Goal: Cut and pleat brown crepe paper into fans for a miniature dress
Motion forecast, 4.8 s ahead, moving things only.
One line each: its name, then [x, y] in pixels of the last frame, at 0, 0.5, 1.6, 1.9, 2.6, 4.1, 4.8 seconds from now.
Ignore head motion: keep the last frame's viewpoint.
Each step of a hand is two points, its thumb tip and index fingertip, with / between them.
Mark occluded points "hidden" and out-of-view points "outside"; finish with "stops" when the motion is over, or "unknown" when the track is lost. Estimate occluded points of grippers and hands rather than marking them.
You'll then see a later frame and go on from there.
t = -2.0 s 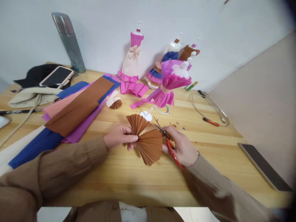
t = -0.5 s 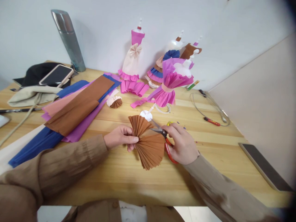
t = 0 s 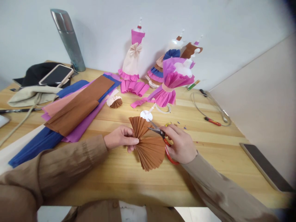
brown pleated crepe paper fan: [146, 144] [147, 145] [146, 143] [146, 143] [145, 144] [173, 178] [172, 179]
scissors with red and yellow handles: [166, 138] [168, 142] [165, 143] [168, 139] [172, 142] [156, 143] [156, 143]
left hand: [142, 142]/[135, 145] [143, 143]/[135, 146] [140, 141]/[135, 145] [140, 141]/[135, 144] [142, 143]/[135, 145] [169, 182]/[161, 178] [168, 181]/[160, 176]
right hand: [161, 137]/[157, 131] [161, 140]/[159, 137] [163, 140]/[162, 134] [164, 138]/[167, 132] [164, 141]/[168, 137] [155, 121]/[155, 122] [150, 131]/[151, 133]

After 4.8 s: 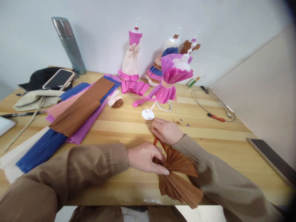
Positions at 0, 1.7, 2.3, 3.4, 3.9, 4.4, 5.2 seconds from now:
brown pleated crepe paper fan: [178, 176] hidden [179, 193] [171, 127] [165, 127] [158, 120] [151, 104]
right hand: [152, 129]/[154, 131] [161, 130]/[151, 128] [162, 135]/[157, 124] unknown

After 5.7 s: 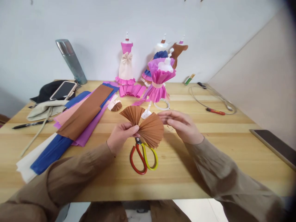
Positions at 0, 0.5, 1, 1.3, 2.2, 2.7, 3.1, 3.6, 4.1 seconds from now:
brown pleated crepe paper fan: [144, 125] [140, 126] [136, 129] [129, 125] [124, 124] [125, 124] [131, 123] [134, 124] [135, 126]
left hand: [143, 126]/[139, 134] [139, 128]/[138, 133] [137, 131]/[136, 135] [134, 128]/[134, 133] [134, 127]/[134, 133] [135, 130]/[133, 135] [137, 129]/[134, 137] [138, 136]/[136, 139] [138, 140]/[137, 141]
right hand: [164, 121]/[156, 116] [151, 124]/[146, 118] [137, 146]/[137, 132] [133, 144]/[134, 135] [137, 131]/[136, 134] [135, 133]/[135, 137] [134, 136]/[135, 140] [135, 132]/[138, 133] [140, 132]/[139, 130]

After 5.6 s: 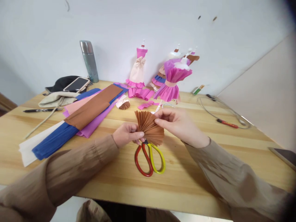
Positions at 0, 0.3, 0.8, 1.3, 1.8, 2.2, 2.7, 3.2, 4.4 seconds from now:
brown pleated crepe paper fan: [149, 126] [150, 130] [149, 126] [141, 118] [140, 117] [143, 121] [143, 120] [145, 124] [164, 97]
left hand: [149, 136]/[145, 137] [150, 138]/[145, 140] [147, 133]/[145, 135] [142, 124]/[138, 128] [142, 124]/[140, 126] [144, 127]/[142, 130] [142, 125]/[138, 130] [145, 129]/[144, 131] [158, 102]/[154, 103]
right hand: [154, 120]/[153, 121] [150, 123]/[149, 122] [152, 119]/[155, 124] [158, 127]/[157, 129] [149, 129]/[142, 115] [148, 121]/[148, 120] [154, 111]/[155, 118] [146, 122]/[147, 123] [147, 116]/[144, 122]

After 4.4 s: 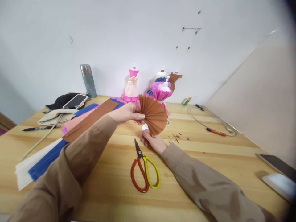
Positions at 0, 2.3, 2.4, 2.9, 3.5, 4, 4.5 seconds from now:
brown pleated crepe paper fan: [153, 115] [156, 98] [157, 99] [157, 97] [148, 93] [152, 94] [155, 94]
left hand: [148, 120]/[145, 119] [156, 100]/[154, 104] [156, 101]/[154, 104] [157, 97]/[156, 102] [148, 93]/[145, 98] [152, 93]/[152, 98] [154, 93]/[153, 100]

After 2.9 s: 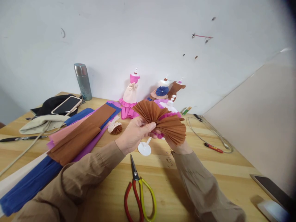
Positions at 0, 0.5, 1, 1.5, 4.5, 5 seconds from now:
brown pleated crepe paper fan: [160, 121] [150, 111] [155, 116] [158, 118] [168, 196] [167, 157]
mini mannequin in purple paper dress: [167, 115] [166, 116] [168, 119] [169, 118] [166, 123] [166, 123]
left hand: [161, 124]/[158, 124] [149, 113]/[146, 117] [155, 117]/[153, 119] [158, 119]/[155, 122] [175, 177]/[167, 187] [165, 148]/[171, 158]
right hand: [160, 119]/[155, 117] [156, 126]/[154, 119] [154, 128]/[152, 123] [157, 127]/[153, 122] [179, 197]/[162, 162] [185, 145]/[185, 148]

